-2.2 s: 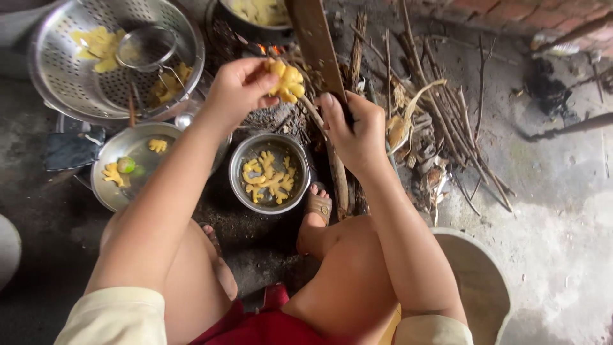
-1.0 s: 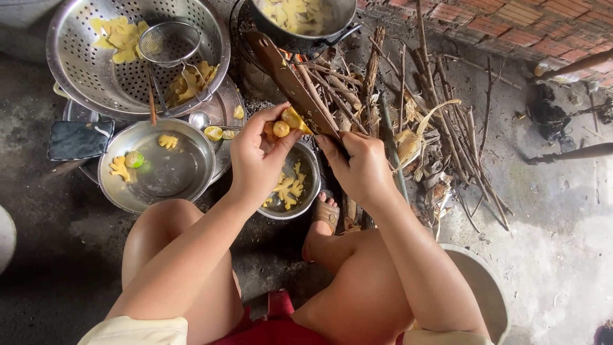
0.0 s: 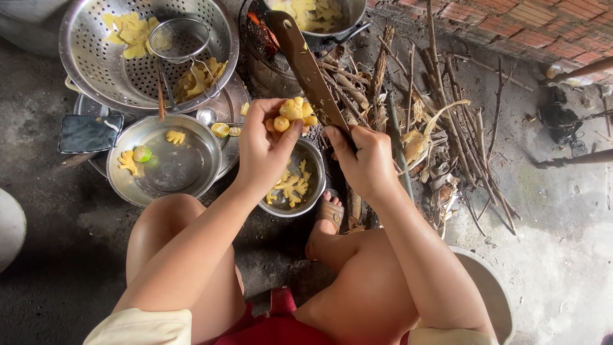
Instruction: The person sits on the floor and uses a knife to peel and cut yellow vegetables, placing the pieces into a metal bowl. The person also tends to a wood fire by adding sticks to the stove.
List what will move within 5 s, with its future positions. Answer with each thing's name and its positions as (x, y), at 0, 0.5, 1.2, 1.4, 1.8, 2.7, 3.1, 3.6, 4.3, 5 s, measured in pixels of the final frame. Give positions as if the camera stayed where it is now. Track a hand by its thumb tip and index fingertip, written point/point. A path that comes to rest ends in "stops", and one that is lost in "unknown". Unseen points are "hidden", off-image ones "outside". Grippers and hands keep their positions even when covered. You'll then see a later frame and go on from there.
knobby yellow ginger root: (293, 114) (282, 123) (278, 123) (279, 121) (282, 118) (284, 116) (286, 116) (284, 119) (282, 111) (278, 112)
large rusty knife with blue handle: (309, 77) (293, 94) (283, 97) (284, 95) (285, 93) (298, 87) (288, 100) (283, 104) (303, 85) (334, 128)
left hand: (304, 121)/(290, 104) (305, 129)/(297, 111) (305, 128)/(296, 114) (306, 122)/(296, 112) (307, 121)/(296, 111) (311, 118)/(295, 107) (316, 129)/(296, 115) (311, 128)/(291, 124) (310, 121)/(287, 107) (309, 134)/(283, 96)
right hand: (330, 132)/(342, 158) (321, 139)/(341, 163) (317, 140)/(339, 162) (317, 135)/(337, 154) (318, 133)/(336, 152) (323, 130)/(339, 148) (322, 137)/(341, 155) (321, 139)/(343, 156) (325, 130)/(339, 150) (369, 151)/(385, 161)

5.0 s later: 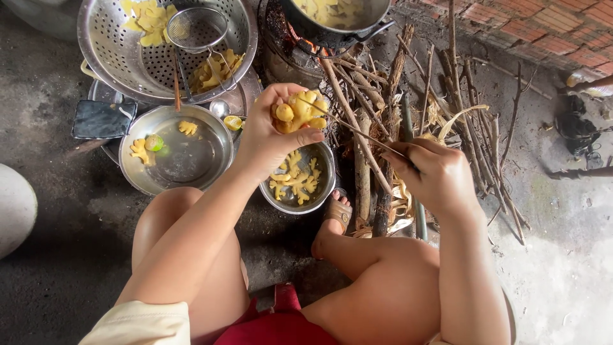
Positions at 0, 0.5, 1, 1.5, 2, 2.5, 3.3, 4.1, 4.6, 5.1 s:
knobby yellow ginger root: (300, 110) (292, 110) (291, 106) (294, 104) (294, 108) (293, 105) (282, 94) (311, 124) (314, 136) (312, 135)
large rusty knife with blue handle: (354, 129) (359, 145) (356, 139) (356, 137) (356, 141) (353, 136) (349, 130) (362, 144) (352, 159) (351, 156)
left hand: (331, 134)/(306, 94) (323, 134)/(300, 96) (321, 121)/(298, 93) (323, 120)/(298, 94) (323, 125)/(305, 92) (322, 122)/(305, 91) (313, 101)/(289, 82) (337, 153)/(323, 111) (334, 161)/(327, 124) (334, 155)/(329, 132)
right hand: (390, 155)/(405, 166) (395, 163)/(411, 176) (397, 160)/(409, 165) (400, 159)/(408, 167) (400, 161)/(408, 167) (397, 159)/(404, 162) (382, 159)/(388, 161) (397, 155)/(408, 162) (401, 161)/(413, 171) (402, 161)/(412, 168)

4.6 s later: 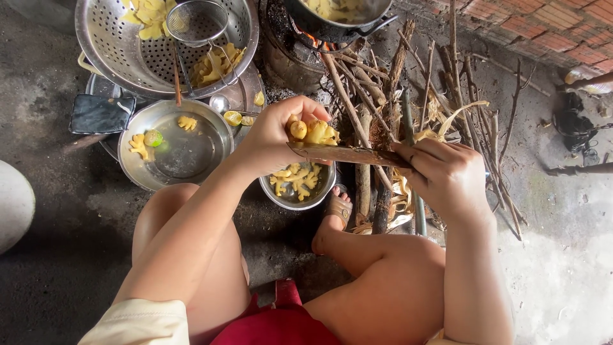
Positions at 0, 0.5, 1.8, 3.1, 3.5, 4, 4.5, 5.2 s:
knobby yellow ginger root: (312, 132) (310, 131) (323, 127) (325, 137) (327, 133) (323, 132) stops
large rusty knife with blue handle: (351, 155) (350, 153) (379, 97) (353, 98) (362, 89) (351, 92) (341, 98) (342, 94)
left hand: (333, 158)/(326, 120) (333, 152)/(328, 128) (333, 132)/(324, 110) (333, 136)/(328, 122) (332, 133)/(327, 119) (330, 131)/(325, 116) stops
right hand: (401, 158)/(412, 168) (401, 158)/(411, 165) (389, 151)/(392, 181) (366, 154)/(369, 191) (371, 152)/(369, 185) (363, 153)/(363, 186) (362, 149)/(377, 175) (360, 151)/(372, 177)

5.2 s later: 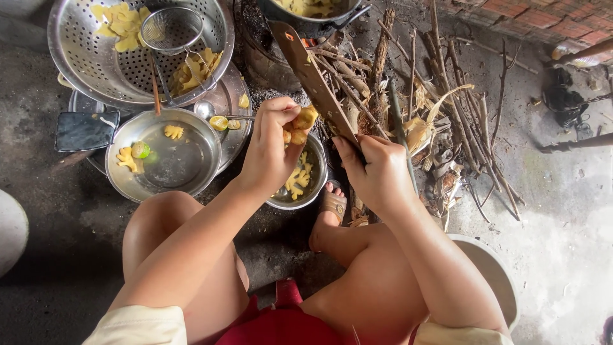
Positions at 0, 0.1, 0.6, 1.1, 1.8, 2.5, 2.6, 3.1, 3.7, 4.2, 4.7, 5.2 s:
knobby yellow ginger root: (300, 126) (300, 126) (299, 126) (299, 127) (295, 132) (297, 134) (296, 134) (300, 124) (312, 137) (318, 136) (303, 123) (305, 130)
large rusty knife with blue handle: (317, 86) (314, 88) (300, 97) (347, 66) (297, 89) (295, 99) (294, 99) (288, 97) (350, 71) (375, 68) (367, 67) (312, 136)
left hand: (307, 123)/(298, 111) (307, 124)/(298, 110) (304, 124)/(298, 114) (302, 125)/(297, 116) (297, 126)/(294, 113) (295, 128)/(294, 118) (295, 129)/(295, 120) (288, 126)/(294, 116) (308, 139)/(310, 134) (329, 162)/(317, 107) (306, 140)/(304, 125) (308, 152)/(301, 133)
right hand: (340, 141)/(355, 167) (339, 143)/(355, 168) (338, 141)/(354, 154) (363, 115)/(372, 132) (332, 145)/(355, 167) (337, 145)/(355, 164) (337, 145)/(355, 163) (340, 138)/(351, 138) (330, 122)/(339, 146) (339, 115)/(351, 131) (361, 113)/(353, 139) (346, 149)/(356, 148)

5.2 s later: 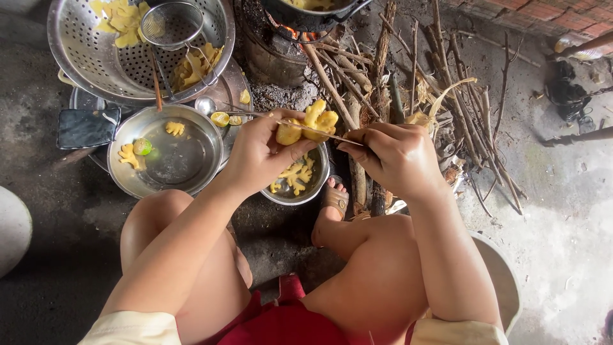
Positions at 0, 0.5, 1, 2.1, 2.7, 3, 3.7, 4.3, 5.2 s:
knobby yellow ginger root: (306, 124) (308, 120) (307, 114) (302, 121) (297, 123) (299, 119) (296, 111) stops
large rusty knife with blue handle: (314, 130) (297, 119) (349, 79) (309, 138) (305, 139) (300, 125) (319, 95) (293, 117) (297, 111)
left hand: (310, 146)/(303, 127) (310, 143)/(305, 125) (312, 133)/(307, 126) (304, 141)/(305, 118) (301, 143)/(298, 120) (300, 137)/(299, 119) (295, 117)/(300, 111) (300, 122)/(300, 117) (300, 120)/(297, 117)
right hand: (348, 143)/(358, 142) (348, 138)/(359, 137) (375, 128)/(382, 144) (359, 144)/(370, 140) (354, 142)/(369, 141) (354, 137)/(366, 137) (357, 131)/(368, 138) (347, 137)/(356, 134) (347, 135)/(362, 141)

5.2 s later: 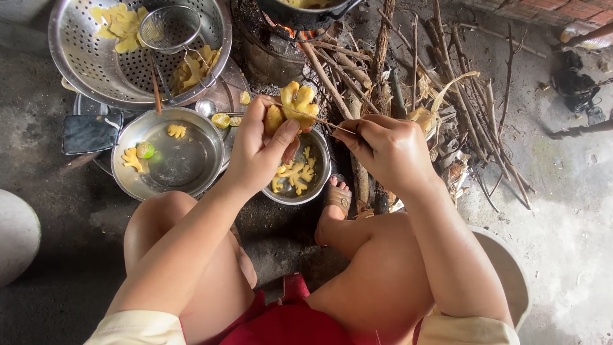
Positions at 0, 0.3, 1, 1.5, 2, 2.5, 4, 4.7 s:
large rusty knife with blue handle: (292, 111) (294, 110) (305, 98) (297, 104) (309, 87) (292, 107) (276, 112) (322, 77)
left hand: (295, 120)/(293, 117) (294, 120)/(291, 114) (290, 117)/(292, 110) (288, 116)/(293, 106) (287, 116)/(293, 107) (295, 120)/(292, 112) (278, 116)/(298, 136) (279, 110)/(289, 127)
right hand: (343, 133)/(359, 139) (344, 130)/(354, 129) (347, 132)/(361, 139) (348, 126)/(355, 124) (348, 129)/(360, 136) (344, 135)/(358, 140) (328, 139)/(343, 143) (351, 121)/(366, 137)

